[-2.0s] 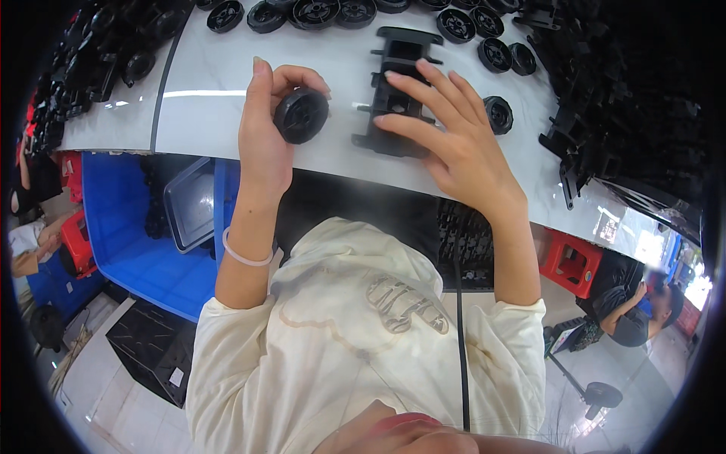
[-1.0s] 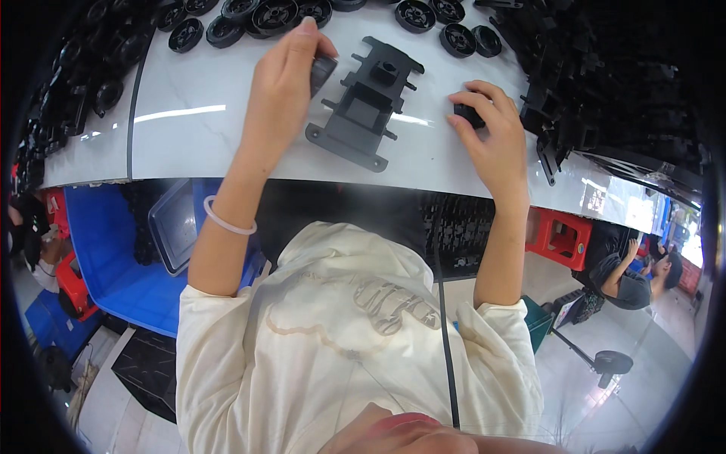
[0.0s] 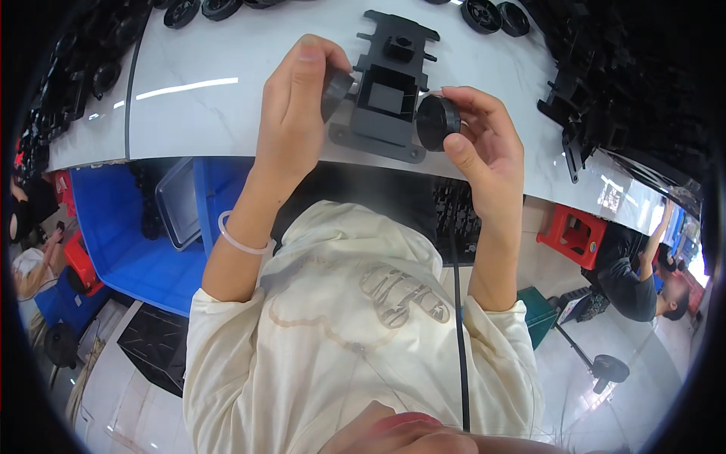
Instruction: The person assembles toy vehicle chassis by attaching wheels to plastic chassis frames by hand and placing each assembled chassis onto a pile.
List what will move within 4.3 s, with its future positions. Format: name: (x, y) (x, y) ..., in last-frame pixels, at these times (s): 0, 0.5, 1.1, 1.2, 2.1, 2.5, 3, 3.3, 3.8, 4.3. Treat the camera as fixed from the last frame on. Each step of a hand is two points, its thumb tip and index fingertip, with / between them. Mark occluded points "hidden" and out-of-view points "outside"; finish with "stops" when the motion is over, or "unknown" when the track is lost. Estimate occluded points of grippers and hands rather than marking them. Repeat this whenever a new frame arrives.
black plastic chassis frame: (388, 89) (393, 93) (390, 80) (392, 76) (423, 59) (450, 99) (447, 101) (434, 96) stops
black plastic wheel: (335, 94) (334, 91) (339, 88) (349, 90) (421, 97) (440, 138) (491, 124) (459, 44) stops
black plastic wheel: (437, 123) (436, 124) (436, 110) (432, 107) (473, 54) (491, 94) (445, 66) (396, 74) stops
black plastic wheel: (481, 15) (481, 15) (481, 15) (481, 15) (490, 39) (536, 100) (520, 71) (552, 94) (505, 131) (494, 102)
black plastic wheel: outside outside outside outside outside outside outside outside outside (300, 3)
left hand: (306, 42)/(340, 70) (298, 35)/(338, 60) (279, 23)/outside (326, 8)/outside (406, 108)/(383, 35) (403, 90)/(439, 51) (422, 166)/(389, 166) outside outside outside
right hand: (440, 140)/(450, 91) (437, 141)/(455, 93) (505, 90)/(486, 33) (452, 60)/(415, 16) (477, 49)/(487, 22) (522, 103)/(537, 84) (521, 66)/(540, 49) (549, 98)/(571, 93) (497, 143)/(511, 104) (507, 109)/(493, 70)

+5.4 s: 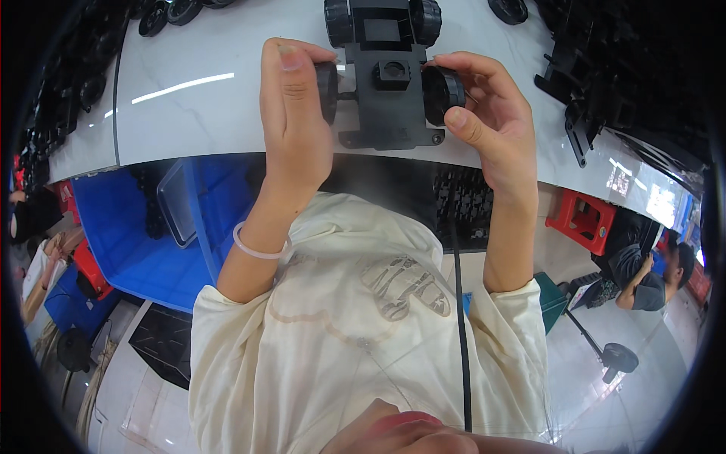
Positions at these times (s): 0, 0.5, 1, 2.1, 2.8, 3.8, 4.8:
black plastic chassis frame: (386, 62) (382, 48) (350, 49) hidden hidden hidden hidden
black plastic wheel: (425, 19) outside hidden hidden hidden hidden hidden
black plastic wheel: (338, 19) outside hidden hidden hidden hidden hidden
black plastic wheel: (442, 95) (434, 80) hidden hidden hidden hidden hidden
black plastic wheel: (326, 93) (331, 67) hidden hidden hidden hidden hidden
black plastic chassis frame: hidden hidden hidden hidden outside (384, 53) (360, 46)
black plastic wheel: hidden hidden hidden hidden hidden (229, 71) (268, 82)
left hand: (288, 48)/(323, 61) (290, 0)/outside (462, 169)/(526, 81) unknown
right hand: (441, 117)/(442, 60) (441, 49)/outside (559, 48)/outside outside unknown

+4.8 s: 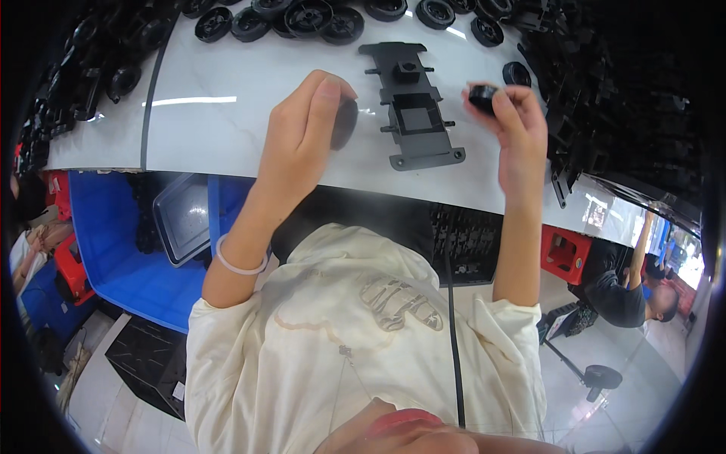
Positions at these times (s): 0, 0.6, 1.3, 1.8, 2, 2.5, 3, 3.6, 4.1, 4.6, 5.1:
black plastic chassis frame: (412, 107) (412, 107) (421, 107) (419, 106) (424, 115) (438, 98) (426, 107) (426, 107) (426, 107) (423, 110) (416, 107)
black plastic wheel: (343, 123) (380, 128) (391, 122) (393, 114) (381, 116) (410, 122) (395, 137) (395, 137) (395, 137) (400, 146) (383, 139)
black plastic wheel: (484, 100) (462, 130) (461, 120) (456, 119) (451, 147) (465, 144) (459, 143) (459, 143) (459, 143) (463, 138) (453, 142)
black plastic wheel: hidden hidden hidden hidden hidden hidden hidden (295, 31) (312, 86) (345, 76) (378, 76)
black plastic wheel: (516, 76) (516, 76) (516, 76) (516, 76) (516, 76) (516, 76) (514, 85) (511, 94) (466, 82) (460, 76) (452, 78)
left hand: (325, 81)/(349, 103) (366, 87)/(366, 101) (384, 84)/(380, 97) (389, 88)/(377, 76) (345, 75)/(363, 54) (376, 68)/(438, 58) (407, 59)/(414, 35) (305, 51)/(319, 22) (317, 75)/(326, 59) (357, 56)/(348, 55) (360, 35)/(369, 47)
right hand: (498, 90)/(493, 91) (478, 134)/(462, 94) (473, 132)/(468, 94) (462, 131)/(459, 93) (492, 93)/(478, 69) (504, 74)/(489, 54) (483, 76)/(491, 57) (502, 106)/(501, 86) (475, 91)/(473, 58) (471, 82)/(466, 53) (458, 88)/(455, 53)

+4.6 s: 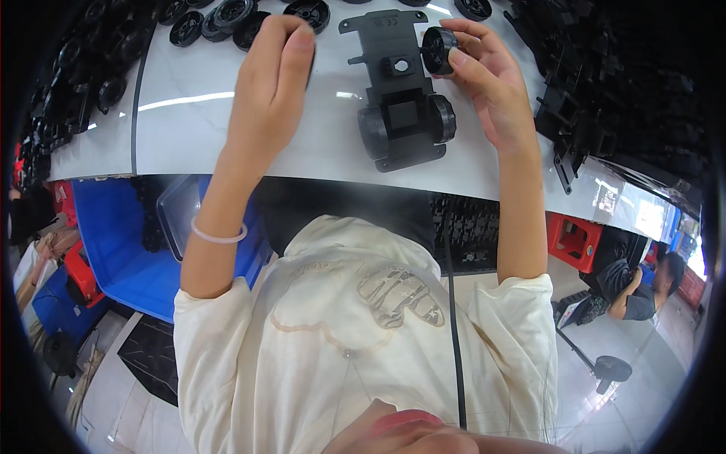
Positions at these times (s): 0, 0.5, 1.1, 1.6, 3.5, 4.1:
black plastic chassis frame: (398, 91) (392, 89) (389, 90) (371, 81) hidden hidden
black plastic wheel: (372, 132) (356, 126) (353, 126) (331, 107) hidden hidden
black plastic wheel: (442, 118) (431, 124) (429, 125) (412, 102) hidden hidden
black plastic wheel: (309, 64) (347, 59) (346, 53) (335, 42) hidden hidden
black plastic wheel: (439, 51) (430, 54) (429, 56) (413, 58) hidden hidden
left hand: (316, 41)/(312, 42) (319, 20)/(337, 31) (319, 13)/(335, 22) outside unknown
right hand: (451, 56)/(445, 26) (436, 64)/(434, 28) (437, 68)/(439, 27) (435, 5)/outside (532, 77)/(527, 61) outside

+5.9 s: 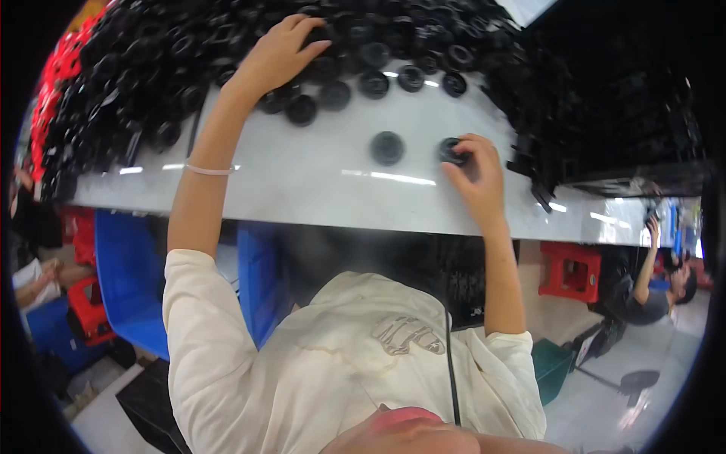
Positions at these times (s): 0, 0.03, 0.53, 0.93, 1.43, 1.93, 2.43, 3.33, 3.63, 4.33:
black plastic chassis frame: hidden hidden (516, 144) (428, 158) (407, 157) (405, 158) (406, 154) (399, 160) (402, 163) (408, 190)
black plastic wheel: (387, 148) (387, 148) (387, 148) (395, 167) (366, 139) (384, 124) (380, 127) (374, 132) (377, 132) (390, 165)
black plastic wheel: (455, 152) (455, 153) (463, 150) (463, 150) (464, 149) (439, 128) (451, 130) (442, 137) (445, 141) (440, 163)
left hand: (321, 48)/(322, 26) (326, 44)/(323, 21) (380, 155)/(387, 123) (395, 185)/(402, 154) (364, 118)/(363, 127) (378, 102)/(365, 118) (381, 95)/(367, 108) (344, 94)/(367, 109) (351, 98)/(369, 108) (371, 107)/(389, 104)
right hand: (451, 168)/(461, 151) (449, 171)/(459, 154) (506, 151)/(521, 134) (425, 193)/(435, 155) (455, 158)/(453, 136) (435, 144)/(435, 116) (457, 161)/(464, 122) (421, 153)/(425, 126) (428, 156)/(431, 129) (449, 112)/(428, 107)

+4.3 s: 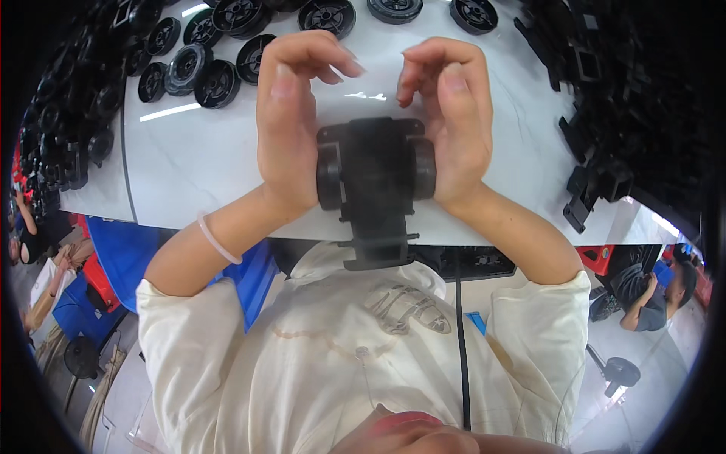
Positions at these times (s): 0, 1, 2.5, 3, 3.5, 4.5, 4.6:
black plastic chassis frame: (375, 191) (351, 159) (351, 159) (425, 175) (320, 142) (361, 152) (363, 153)
black plastic wheel: (329, 176) (319, 128) (319, 128) (308, 163) (310, 170) (313, 178) (311, 180)
black plastic wheel: (423, 169) (405, 154) (405, 154) (399, 196) (323, 187) (393, 198) (395, 197)
black plastic wheel: (327, 17) (316, 32) (281, 156) (214, 175) (302, 57) hidden hidden
black plastic wheel: (473, 14) (482, 60) (411, 230) (438, 151) (457, 87) (439, 137) (436, 138)
left hand: (280, 80)/(335, 55) (321, 52)/(307, 31) (265, 151)/(287, 137) (151, 165)/(226, 138) outside/(309, 32) (330, 37)/(318, 69) (336, 44)/(326, 74)
right hand: (450, 70)/(413, 54) (467, 57)/(469, 30) (386, 221)/(385, 190) (413, 226)/(401, 170) (437, 58)/(425, 47) (417, 97)/(415, 73) (411, 95)/(410, 70)

